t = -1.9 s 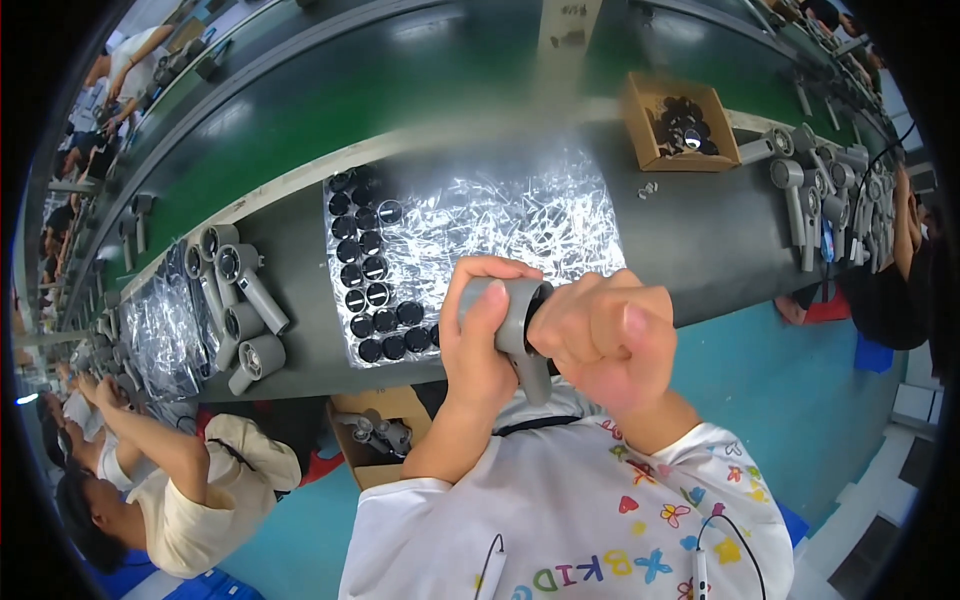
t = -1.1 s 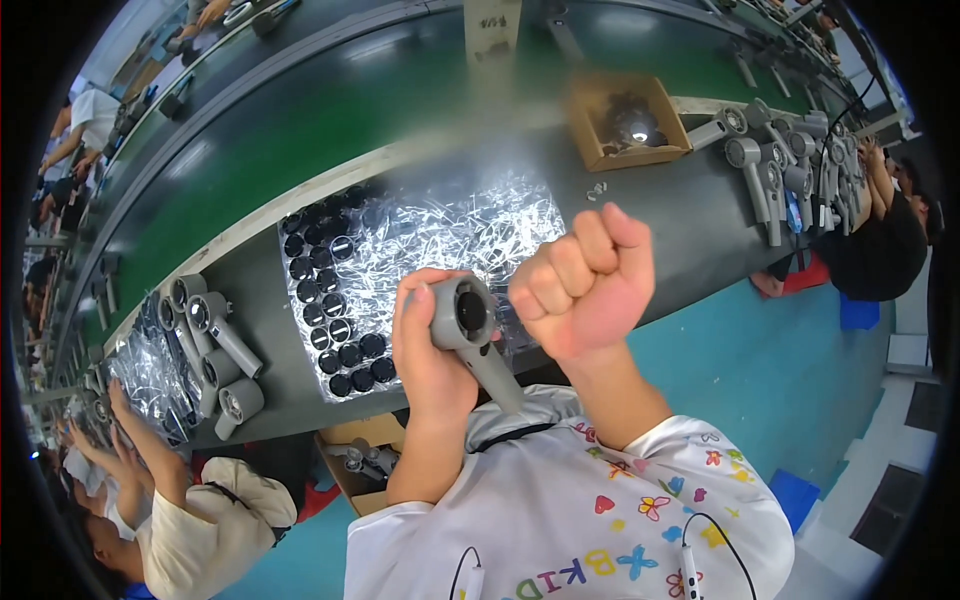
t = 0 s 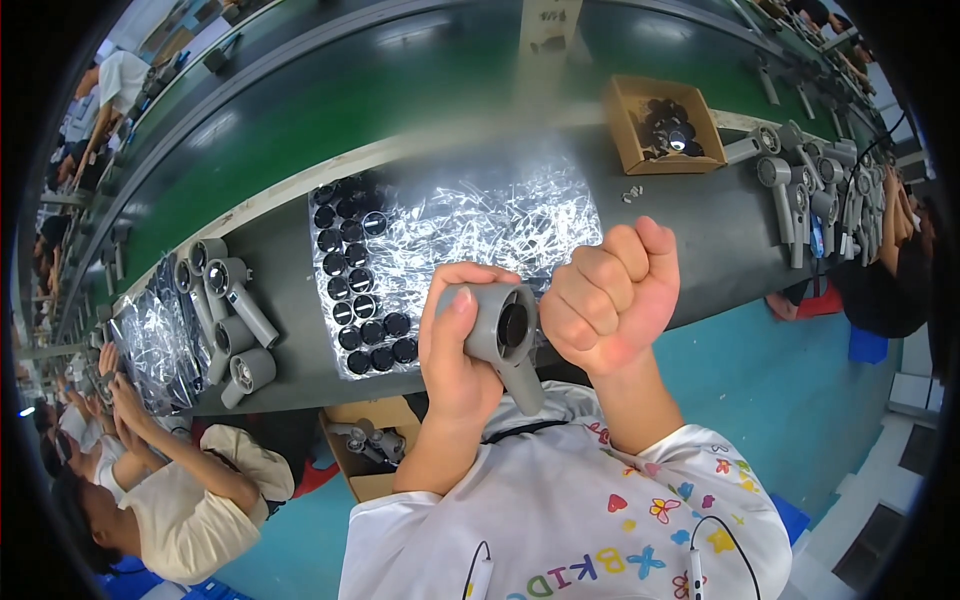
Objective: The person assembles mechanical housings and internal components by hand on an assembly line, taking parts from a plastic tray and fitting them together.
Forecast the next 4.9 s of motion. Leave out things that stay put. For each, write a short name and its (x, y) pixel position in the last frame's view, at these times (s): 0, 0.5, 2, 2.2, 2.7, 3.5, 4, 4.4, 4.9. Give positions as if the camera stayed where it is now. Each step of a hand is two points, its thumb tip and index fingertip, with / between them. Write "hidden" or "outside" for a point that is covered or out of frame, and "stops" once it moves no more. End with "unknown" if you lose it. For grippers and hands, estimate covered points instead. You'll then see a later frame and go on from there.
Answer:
gray handheld fan housing: (506, 339) (515, 332) (514, 336) (591, 376) (745, 353) (777, 340) (782, 341) (755, 345) (600, 394)
left hand: (457, 295)/(483, 274) (481, 295)/(496, 276) (438, 299)/(496, 278) (547, 332)/(564, 297) (539, 364)/(561, 292) (535, 357)/(558, 292) (536, 358)/(559, 292) (538, 349)/(547, 290) (613, 443)/(591, 329)
right hand: (646, 216)/(635, 277) (644, 317)/(624, 348) (544, 383)/(542, 307) (610, 424)/(605, 397) (740, 378)/(752, 359) (767, 374)/(780, 351) (768, 370)/(783, 350) (740, 380)/(756, 355) (592, 441)/(595, 382)

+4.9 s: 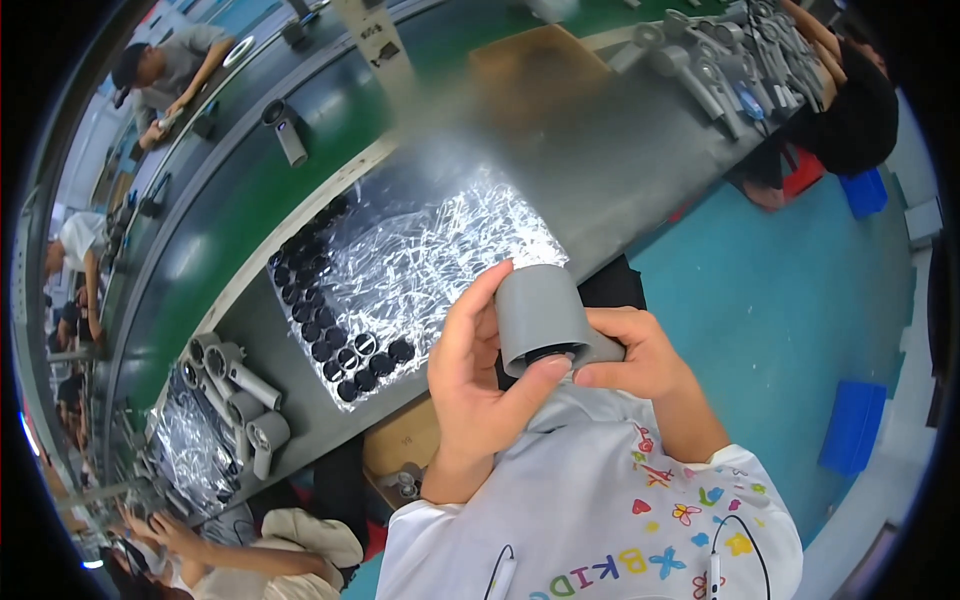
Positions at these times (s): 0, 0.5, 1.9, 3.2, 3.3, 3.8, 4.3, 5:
gray handheld fan housing: (549, 322) (493, 295) (698, 251) (715, 252) (737, 240) (735, 238) (527, 315) (396, 312)
left hand: (569, 362)/(498, 259) (510, 326)/(420, 289) (519, 318)/(495, 248) (512, 326)/(502, 251) (513, 326)/(503, 251) (519, 321)/(504, 248) (520, 351)/(437, 263) (398, 338)/(352, 331)
right hand: (575, 380)/(553, 319) (535, 355)/(509, 296) (695, 294)/(707, 257) (736, 283)/(731, 249) (750, 272)/(747, 239) (747, 277)/(742, 242) (565, 369)/(542, 314) (444, 357)/(418, 300)

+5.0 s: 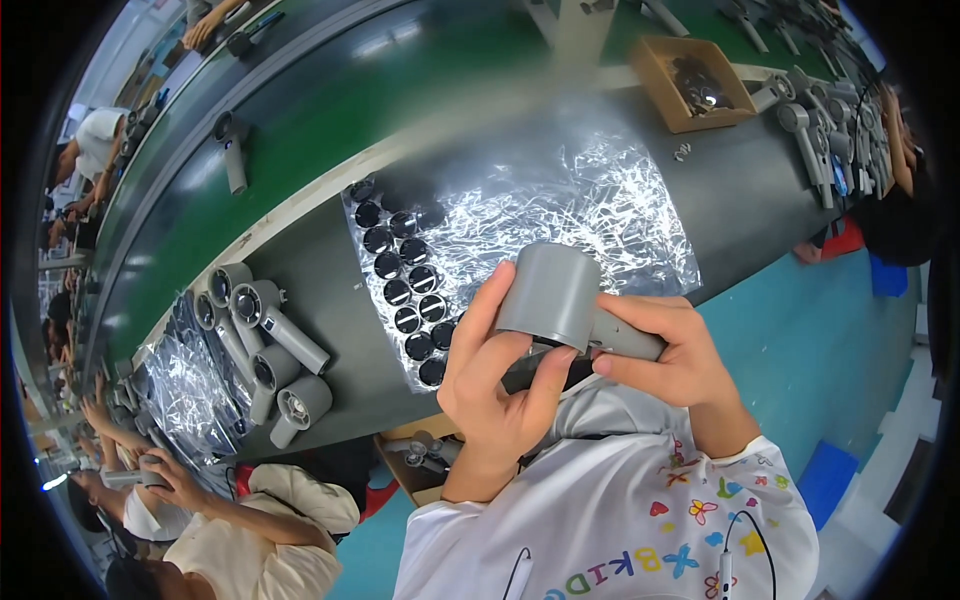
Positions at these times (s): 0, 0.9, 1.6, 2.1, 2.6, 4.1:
gray handheld fan housing: (567, 306) (527, 254) (392, 43) outside hidden (317, 5)
gray handheld fan housing: hidden (505, 14) (505, 14) (505, 14) (405, 20) (397, 280)
left hand: (570, 340)/(522, 324) (554, 298)/(482, 260) (388, 71)/(344, 63) (468, 33)/(413, 13) (438, 62)/(418, 62) (437, 305)/(417, 287)
right hand: (600, 366)/(587, 296) (584, 300)/(562, 236) (701, 182)/(696, 174) (699, 162)/(701, 147) (785, 113)/(779, 101) unknown

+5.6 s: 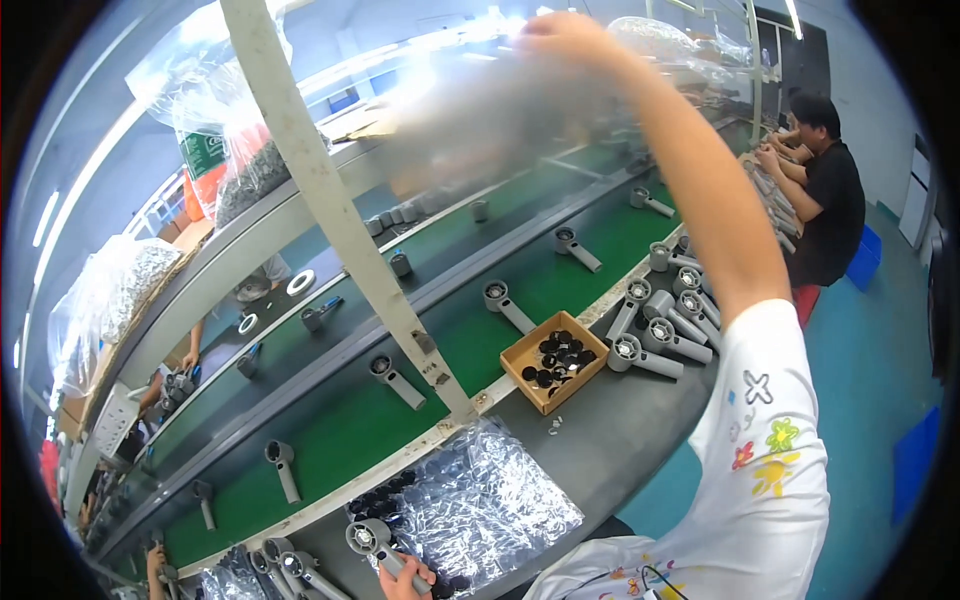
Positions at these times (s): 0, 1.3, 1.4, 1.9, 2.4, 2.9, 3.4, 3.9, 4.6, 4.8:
gray handheld fan housing: (381, 550) (402, 536) (406, 538) (402, 533) (385, 549) (374, 537) (376, 542) (376, 547) (400, 530) (398, 533)
pair of gray fan housings: hidden (652, 371) (654, 396) (627, 376) stops
pair of gray fan housings: hidden hidden hidden hidden hidden hidden hidden (608, 41) (610, 442) (602, 439)
right hand: (511, 49)/(523, 43) (672, 420)/(679, 388) (667, 442)/(676, 415) (641, 415)/(651, 390) (574, 47)/(579, 46) (521, 54)/(521, 48) (522, 52)/(541, 42) (623, 50)/(620, 47) (633, 489)/(637, 466) (624, 479)/(630, 454)

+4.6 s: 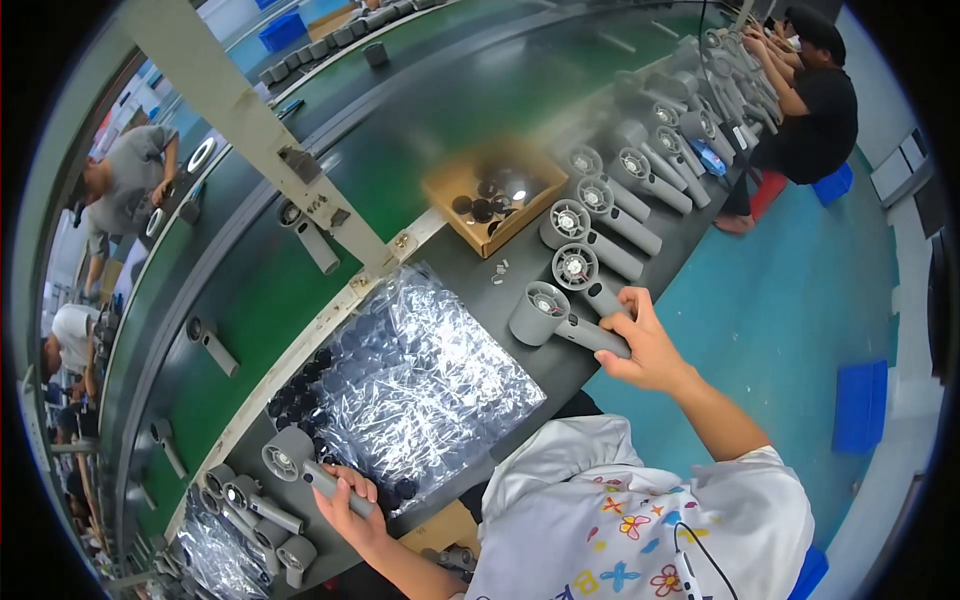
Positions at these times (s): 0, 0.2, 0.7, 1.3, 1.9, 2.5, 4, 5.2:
gray handheld fan housing: (307, 466) (307, 470) (311, 472) (322, 465) (322, 461) (313, 465) (225, 404) (441, 440)
pair of gray fan housings: (573, 298) (561, 293) (571, 274) stops
gray handheld fan housing: (303, 229) (303, 229) (303, 229) (303, 229) (303, 229) (303, 229) (246, 342) (468, 352)
left hand: (341, 479)/(331, 467) (342, 479)/(331, 468) (351, 478)/(334, 466) (366, 472)/(346, 463) (364, 466)/(347, 464) (337, 469)/(330, 451) (263, 401)/(253, 406) (501, 428)/(471, 435)
right hand: (602, 361)/(606, 331) (588, 346)/(595, 314) (594, 319)/(609, 289) (501, 274)/(503, 269) (479, 287)/(482, 284) (462, 263)/(465, 256) (437, 377)/(426, 374) (558, 448)/(549, 447)

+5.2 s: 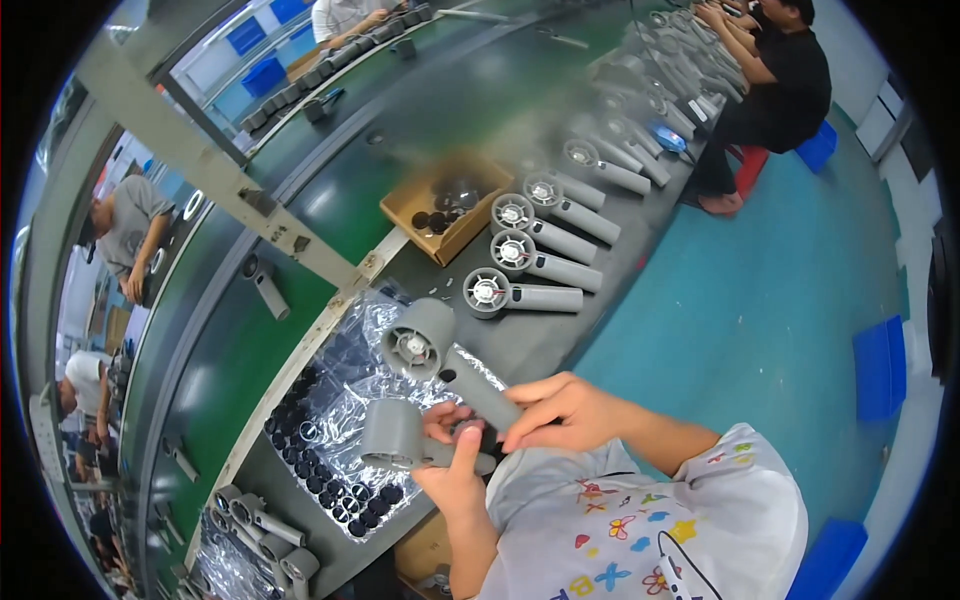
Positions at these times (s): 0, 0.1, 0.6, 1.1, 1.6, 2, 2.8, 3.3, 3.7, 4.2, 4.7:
gray handheld fan housing: (411, 441) (398, 448) (384, 448) (381, 445) (381, 444) (385, 440) (401, 434) (385, 447) (381, 452) (364, 465) (348, 495)
gray handheld fan housing: (442, 360) (485, 319) (649, 218) (629, 207) (601, 184) (594, 178) hidden hidden hidden hidden hidden
left hand: (469, 427)/(441, 436) (456, 431)/(431, 440) (434, 437)/(413, 445) (430, 434)/(412, 444) (429, 434)/(413, 444) (416, 438)/(407, 430) (424, 445)/(391, 429) (415, 459)/(377, 445) (409, 463)/(374, 448) (394, 476)/(355, 471) (351, 498)/(343, 486)
right hand: (525, 442)/(515, 441) (560, 409)/(551, 406) (669, 286)/(664, 286) (664, 260)/(658, 258) (646, 214)/(640, 216) (639, 200)/(634, 199) (419, 412)/(397, 415) (394, 447)/(370, 448) (391, 451)/(365, 454) (416, 494)/(348, 495) (313, 437)/(303, 434)

